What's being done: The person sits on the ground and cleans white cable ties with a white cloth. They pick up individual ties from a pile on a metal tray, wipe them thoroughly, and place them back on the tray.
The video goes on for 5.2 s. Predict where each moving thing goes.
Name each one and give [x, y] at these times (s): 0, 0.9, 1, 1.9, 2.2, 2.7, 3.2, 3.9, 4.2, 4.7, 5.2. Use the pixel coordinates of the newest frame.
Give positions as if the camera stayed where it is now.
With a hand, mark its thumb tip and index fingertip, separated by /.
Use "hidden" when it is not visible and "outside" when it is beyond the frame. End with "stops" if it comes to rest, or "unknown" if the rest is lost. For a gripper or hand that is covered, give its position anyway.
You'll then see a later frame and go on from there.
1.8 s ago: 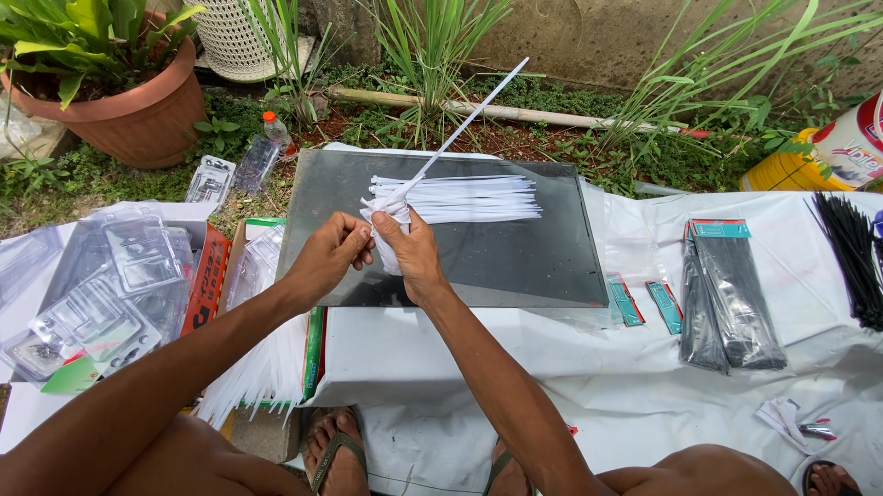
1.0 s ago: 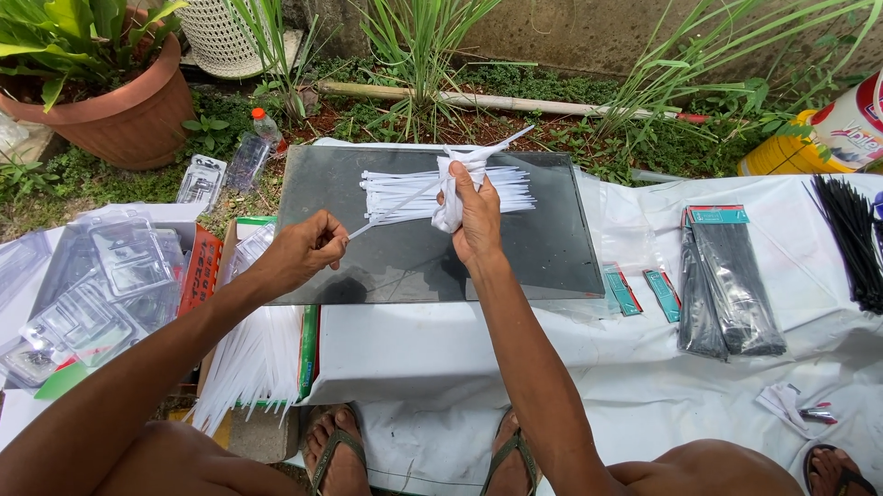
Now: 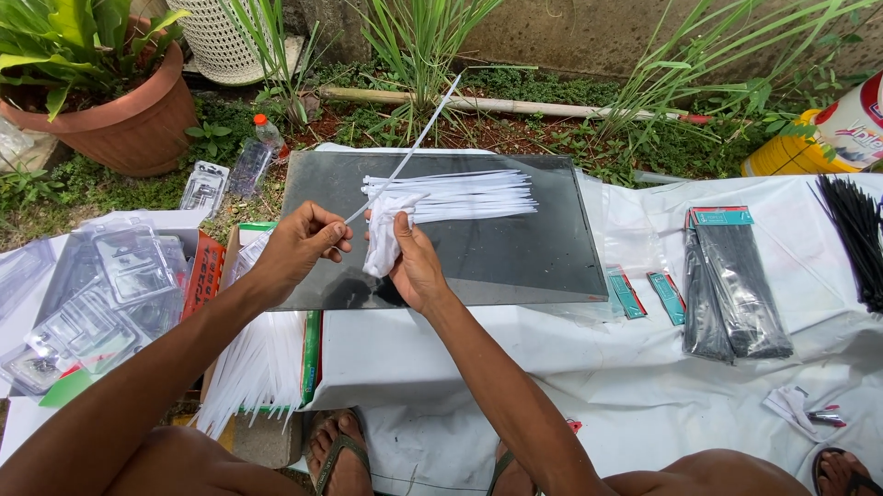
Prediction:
white cloth: [385, 230] [371, 242] [374, 247] [489, 189] [503, 185] [536, 182] [370, 236] [425, 206] [486, 185] [380, 233] [408, 217]
white cable tie: [411, 152] [457, 179] [462, 185] [437, 199] [439, 203] [418, 196] [458, 184] [469, 166] [456, 190] [454, 134] [464, 167]
left hand: [344, 223]/[342, 225] [355, 243]/[355, 235] [363, 245]/[359, 239] [340, 245]/[339, 239] [341, 248]/[340, 240] [326, 244]/[321, 237] [359, 230]/[354, 226] [362, 238]/[363, 243] [349, 243]/[352, 246] [359, 235]/[366, 249] [364, 241]/[360, 245]
right hand: [401, 212]/[379, 211] [363, 237]/[365, 217] [369, 231]/[376, 211] [502, 170]/[495, 169] [521, 165]/[512, 165] [555, 165]/[541, 164] [366, 229]/[360, 224] [415, 190]/[419, 199] [485, 164]/[485, 172] [365, 231]/[372, 222] [398, 203]/[402, 211]

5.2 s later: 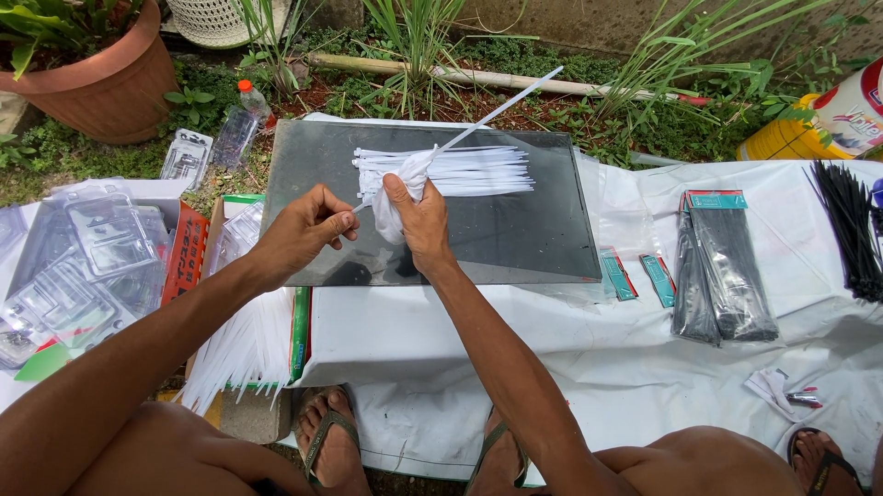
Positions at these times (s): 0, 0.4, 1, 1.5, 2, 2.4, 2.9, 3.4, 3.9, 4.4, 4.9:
white cloth: [399, 190] [388, 196] [429, 175] [564, 153] [464, 182] [383, 244] [387, 239] [395, 259] stops
white cable tie: [458, 138] [445, 131] [447, 150] [422, 175] [441, 187] hidden hidden hidden hidden hidden hidden
left hand: [352, 215]/[349, 218] [357, 223]/[347, 215] [344, 224]/[336, 214] [328, 222]/[323, 214] [371, 185]/[370, 177] [374, 187]/[375, 180] [357, 183]/[359, 172] [242, 243]/[229, 254] [248, 313]/[242, 301] [260, 310]/[259, 300] [231, 287]/[236, 291]
right hand: [388, 175]/[393, 184] [376, 178]/[380, 190] [420, 150]/[425, 164] [585, 122]/[578, 134] [442, 181]/[443, 180] [371, 247]/[388, 246] [372, 248]/[392, 239] [413, 194]/[407, 179] [408, 194]/[408, 184] stops

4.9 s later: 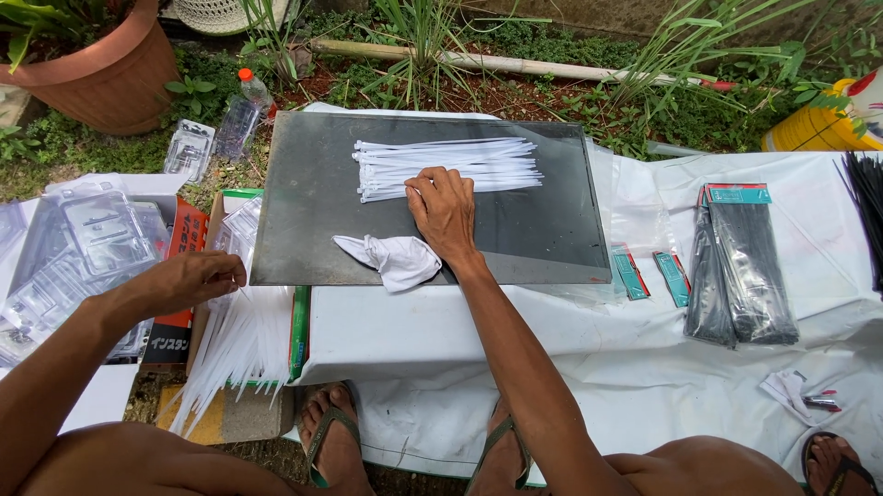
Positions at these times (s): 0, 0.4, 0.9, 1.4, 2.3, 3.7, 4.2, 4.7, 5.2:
white cloth: [396, 259] [396, 259] [396, 259] [396, 259] [352, 240] [380, 213] [365, 213] [394, 211] [514, 164]
white cable tie: [248, 296] [229, 234] [382, 145] [446, 173] [430, 178] [427, 163] [457, 118] [451, 166] [396, 161]
left hand: [230, 284]/[235, 288] [235, 212]/[236, 211] [367, 170]/[364, 152] [356, 235]/[359, 222] [342, 217]/[338, 214] [372, 221]/[367, 220] [369, 212]/[363, 218] [374, 224]/[370, 226] [295, 209]/[290, 206]
right hand: [409, 187]/[409, 185] [401, 201]/[403, 200] [340, 183]/[336, 205] [430, 165]/[417, 172] [372, 228]/[377, 229] [386, 201]/[388, 188] [375, 202]/[366, 173] [411, 183]/[398, 176] [552, 144]/[547, 126]

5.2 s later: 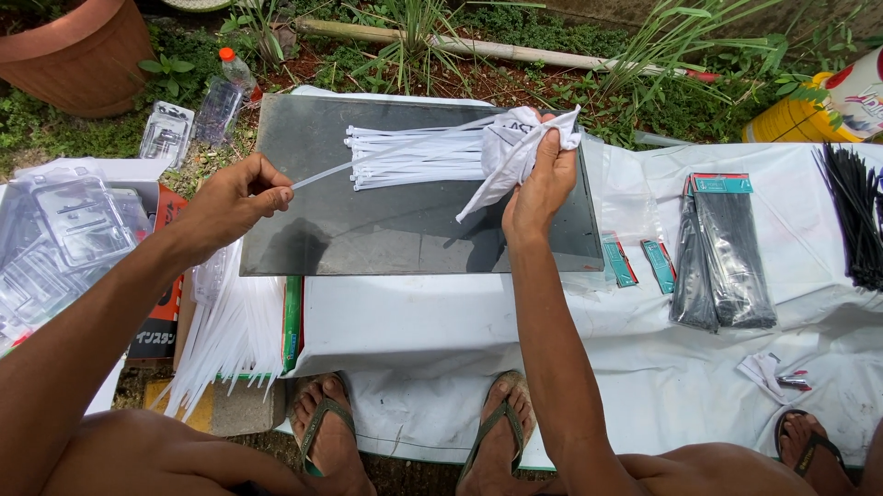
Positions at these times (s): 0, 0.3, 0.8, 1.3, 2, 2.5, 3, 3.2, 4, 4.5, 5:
white cloth: [515, 152] [417, 147] [428, 216] [450, 214] [420, 213] [424, 213] [427, 223] [424, 220] [426, 218] [427, 219] [442, 215]
white cable tie: [395, 147] [443, 162] [426, 205] [444, 204] [438, 220] [445, 216] [452, 234] [451, 234] [449, 224] [451, 224] [418, 225]
left hand: [290, 196]/[284, 193] [344, 204]/[340, 203] [342, 220]/[338, 217] [326, 216]/[323, 212] [354, 223]/[352, 233] [363, 242]/[359, 244] [363, 248]/[361, 248] [359, 244]/[358, 243] [363, 238]/[362, 244] [365, 236]/[359, 243] [326, 232]/[320, 240]
right hand: [553, 132]/[548, 113] [377, 178]/[365, 145] [363, 214]/[361, 208] [406, 204]/[402, 204] [374, 220]/[360, 207] [374, 233]/[365, 223] [380, 250]/[377, 240] [379, 242]/[379, 219] [379, 247]/[378, 241] [377, 244]/[378, 237] [397, 235]/[395, 231]

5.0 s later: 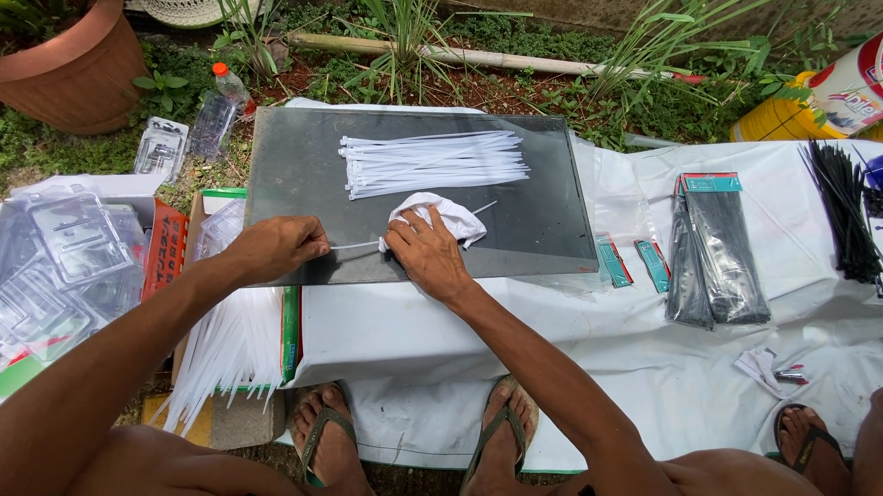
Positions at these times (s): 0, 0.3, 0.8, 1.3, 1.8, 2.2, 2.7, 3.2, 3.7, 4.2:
white cloth: [437, 222] [440, 221] [472, 211] [383, 211] [421, 240] [467, 213] [446, 245] [439, 247] [427, 244] [427, 244]
white cable tie: [414, 233] [359, 239] [326, 233] [410, 235] [438, 242] [381, 207] [348, 151] [437, 173] hidden hidden
left hand: [323, 242]/[317, 250] [263, 229]/[252, 235] [211, 227]/[206, 231] [319, 230]/[312, 230] [348, 237]/[339, 238] [277, 210]/[274, 214] [247, 156]/[247, 160] [366, 177]/[362, 175] [362, 186]/[359, 177] [357, 181]/[358, 179]
right hand: [393, 243]/[390, 240] [404, 235]/[396, 241] [438, 231]/[437, 226] [381, 207]/[378, 209] [366, 240]/[368, 237] [434, 212]/[433, 209] [394, 247]/[398, 238] [359, 280]/[355, 245] [390, 210]/[386, 202] [384, 211]/[381, 199]

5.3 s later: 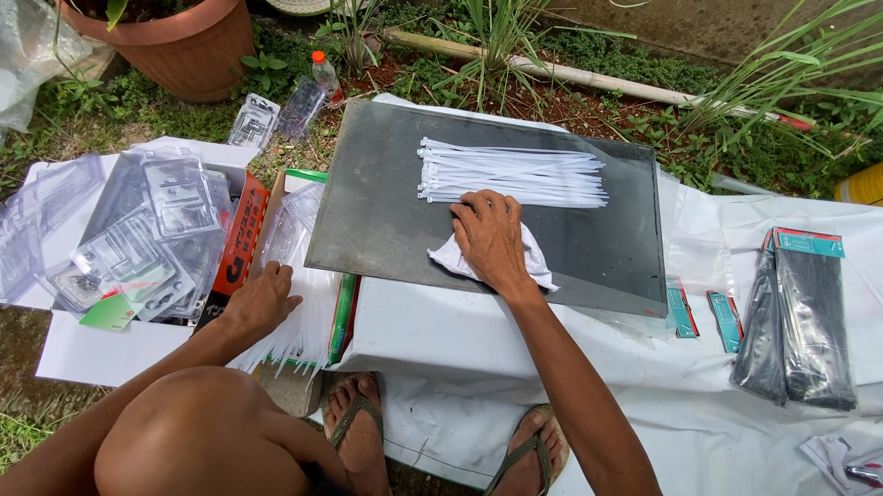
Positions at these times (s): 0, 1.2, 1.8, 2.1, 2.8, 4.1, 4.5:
white cloth: [493, 258] [493, 258] [475, 257] [457, 247] [433, 248] [444, 255] [433, 255]
white cable tie: hidden [257, 270] [368, 218] [405, 227] [473, 253] [520, 253] [531, 261]
left hand: [296, 298]/[287, 278] [204, 260]/[211, 257] [357, 233]/[358, 228] [403, 252]/[401, 248] [418, 216]/[414, 228] [432, 228]/[427, 230] [426, 223]/[418, 230]
right hand: [456, 220]/[453, 210] [457, 219]/[458, 211] [479, 230]/[481, 227] [475, 212]/[478, 221] [448, 219]/[454, 212] [447, 223]/[445, 229] [434, 236]/[442, 230]

